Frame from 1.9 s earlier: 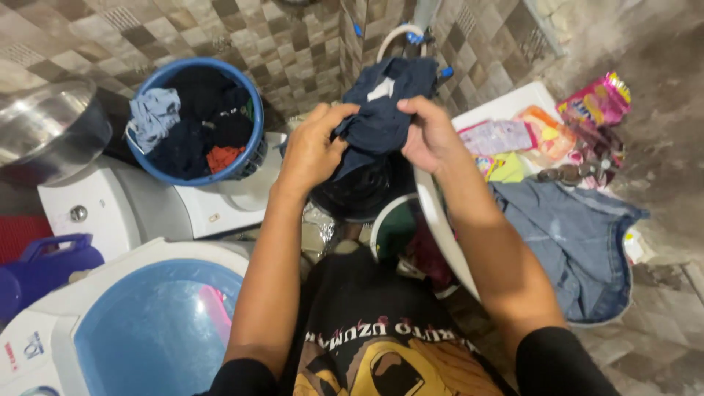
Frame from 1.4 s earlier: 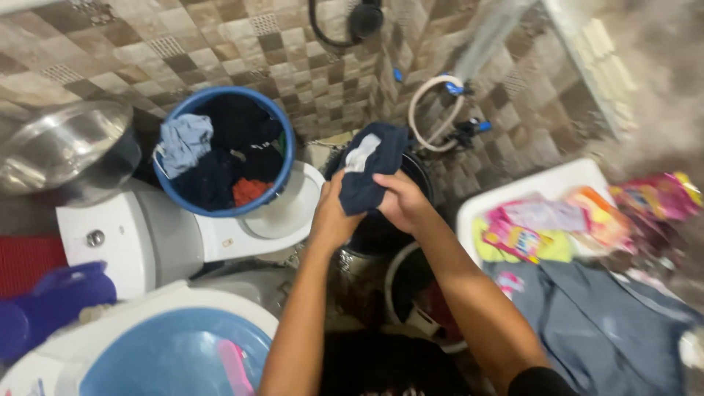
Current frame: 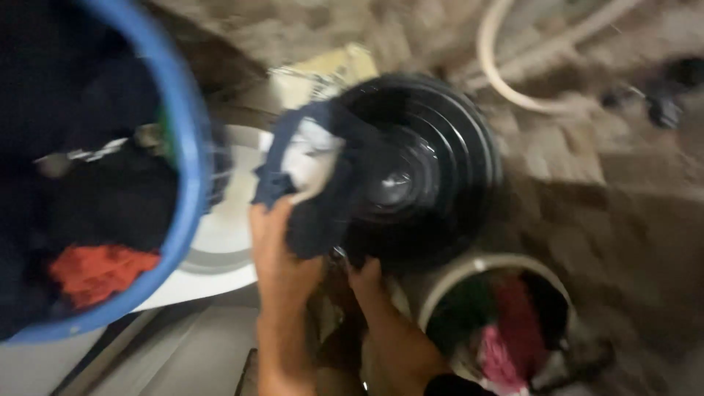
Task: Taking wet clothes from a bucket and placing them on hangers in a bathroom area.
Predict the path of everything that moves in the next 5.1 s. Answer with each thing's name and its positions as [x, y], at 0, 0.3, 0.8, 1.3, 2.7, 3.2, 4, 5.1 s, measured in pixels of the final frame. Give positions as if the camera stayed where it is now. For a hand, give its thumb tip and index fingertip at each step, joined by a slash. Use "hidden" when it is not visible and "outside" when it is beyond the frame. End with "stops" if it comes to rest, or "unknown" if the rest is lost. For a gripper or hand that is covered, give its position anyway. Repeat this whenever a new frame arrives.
navy shorts with white pockets: [313, 176] [363, 178] [441, 159] [505, 122] [316, 81] [327, 148] hidden outside
black plastic basin: [401, 171] [420, 174] [457, 159] [515, 152] [384, 79] [403, 66] hidden hidden
left hand: [316, 228]/[298, 195] [350, 236]/[332, 191] [416, 242]/[411, 183] [479, 230]/[479, 150] [305, 187]/[284, 111] [325, 231]/[305, 166] unknown
right hand: [354, 256]/[354, 247] [392, 258]/[386, 250] [421, 229]/[410, 218] [455, 208]/[442, 198] [407, 61]/[386, 64] [413, 174]/[452, 140] [529, 295]/[536, 235] outside

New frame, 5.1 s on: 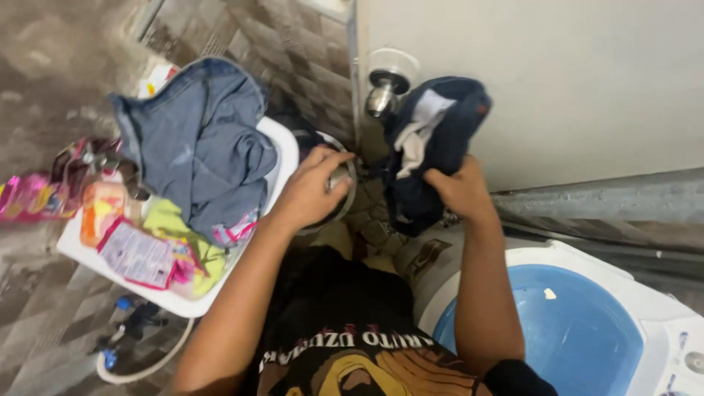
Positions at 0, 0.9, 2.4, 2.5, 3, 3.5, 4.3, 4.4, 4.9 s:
navy shorts with white pockets: [431, 148] [356, 198] [350, 182] [346, 181] [329, 150] [209, 41] [229, 58] [227, 54] [247, 71]
white bucket with clothes: [324, 181] [310, 169] [276, 275] stops
left hand: [349, 182]/[351, 153] [351, 204]/[334, 191] [351, 191]/[329, 181] [349, 183]/[326, 175] [330, 148]/[309, 139] [164, 104]/[180, 81] [173, 67]/[150, 60] [170, 65]/[149, 58] [176, 58]/[181, 57]
right hand: [429, 170]/[426, 158] [373, 181]/[365, 186] [379, 180]/[365, 181] [390, 175]/[374, 177] [341, 137]/[338, 113] outside [239, 6]/outside [235, 2]/outside [234, 4]/outside

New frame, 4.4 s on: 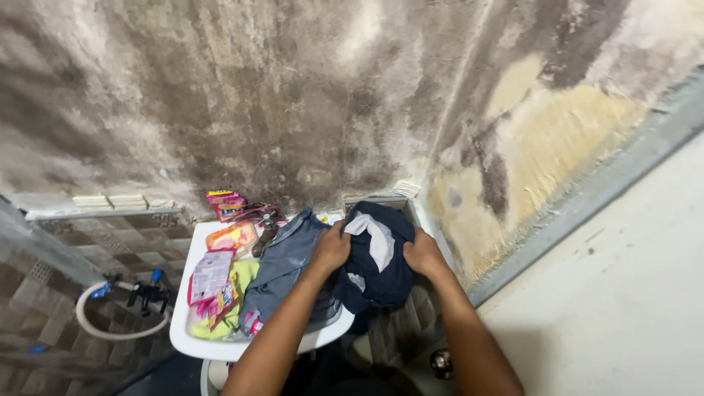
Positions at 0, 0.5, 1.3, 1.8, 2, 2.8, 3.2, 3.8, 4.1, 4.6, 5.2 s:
navy shorts with white pockets: [376, 253] [376, 271] [288, 292] [85, 379] outside outside outside outside outside outside outside
left hand: [348, 231]/[344, 218] [354, 234]/[356, 234] [233, 269]/[258, 256] outside outside outside outside outside outside outside outside
right hand: [407, 242]/[412, 231] [405, 243]/[406, 233] [325, 261]/[309, 242] [132, 294]/[119, 280] [107, 344]/[94, 336] outside outside outside outside outside outside

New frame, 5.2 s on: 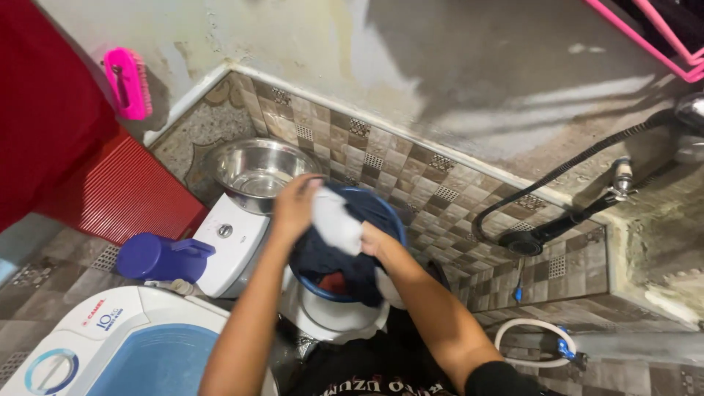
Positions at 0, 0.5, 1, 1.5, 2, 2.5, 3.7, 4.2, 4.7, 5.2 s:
navy shorts with white pockets: [339, 242] [319, 211] [351, 224] [350, 186] [367, 226] [332, 219] [364, 234] [371, 241] [362, 234] [363, 251]
left hand: [317, 183]/[320, 181] [241, 200]/[255, 200] [325, 200]/[311, 145] [349, 185]/[350, 130] [356, 261]/[348, 221] [304, 207]/[300, 199] [349, 221]/[334, 202] [302, 208]/[310, 202] [340, 191]/[349, 181] [328, 195]/[335, 208]
right hand: [341, 226]/[334, 223] [390, 179]/[383, 175] [388, 213]/[398, 191] [345, 231]/[366, 216] [398, 181]/[377, 182] [390, 203]/[387, 167] [378, 230]/[373, 211] [443, 205]/[443, 203] [367, 253]/[363, 243] [382, 237]/[369, 229]

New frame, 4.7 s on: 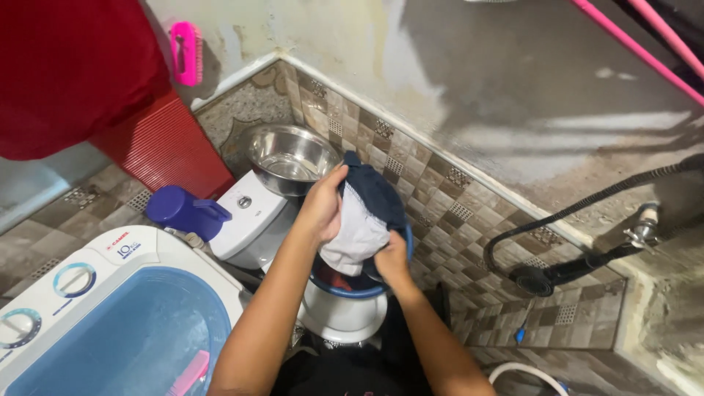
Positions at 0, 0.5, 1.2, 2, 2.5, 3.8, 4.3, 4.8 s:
navy shorts with white pockets: [363, 218] [360, 234] [367, 210] [408, 200] [400, 199] [452, 250] [468, 266] [423, 255]
pink plastic hanger: [644, 46] [644, 46] [644, 46] [644, 46] [644, 46] outside outside [384, 106]
left hand: [346, 168]/[358, 162] [334, 169]/[339, 183] [376, 171]/[371, 174] [335, 172]/[335, 161] [367, 116]/[376, 86] outside outside [295, 111]/[305, 107]
right hand: [367, 240]/[366, 231] [385, 228]/[375, 219] [378, 211]/[403, 173] [530, 159]/[534, 144] [513, 211]/[501, 185] [540, 196]/[544, 172] [550, 198]/[548, 173] [543, 154]/[469, 161]

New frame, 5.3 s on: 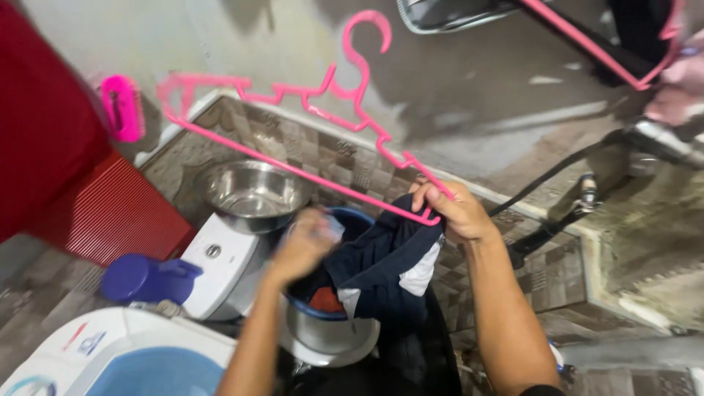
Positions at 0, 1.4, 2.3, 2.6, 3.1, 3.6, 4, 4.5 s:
navy shorts with white pockets: [383, 270] [329, 271] [325, 259] [337, 249] [328, 252] [322, 250] [335, 231] [327, 227]
pink plastic hanger: [313, 132] [278, 172] [332, 229] [336, 236] [337, 238] [335, 215] [342, 191] [330, 187]
left hand: [325, 233]/[323, 219] [301, 230]/[301, 196] [276, 220]/[282, 211] [258, 208]/[273, 192] [261, 209]/[264, 197] [238, 193]/[233, 188] [285, 210]/[284, 196] [336, 215]/[332, 206]
right hand: [431, 193]/[418, 207] [362, 223]/[358, 229] [393, 223]/[403, 223] [409, 219]/[410, 208] [403, 237]/[407, 237] [399, 229]/[417, 229] [394, 202]/[419, 204] [387, 203]/[413, 211]

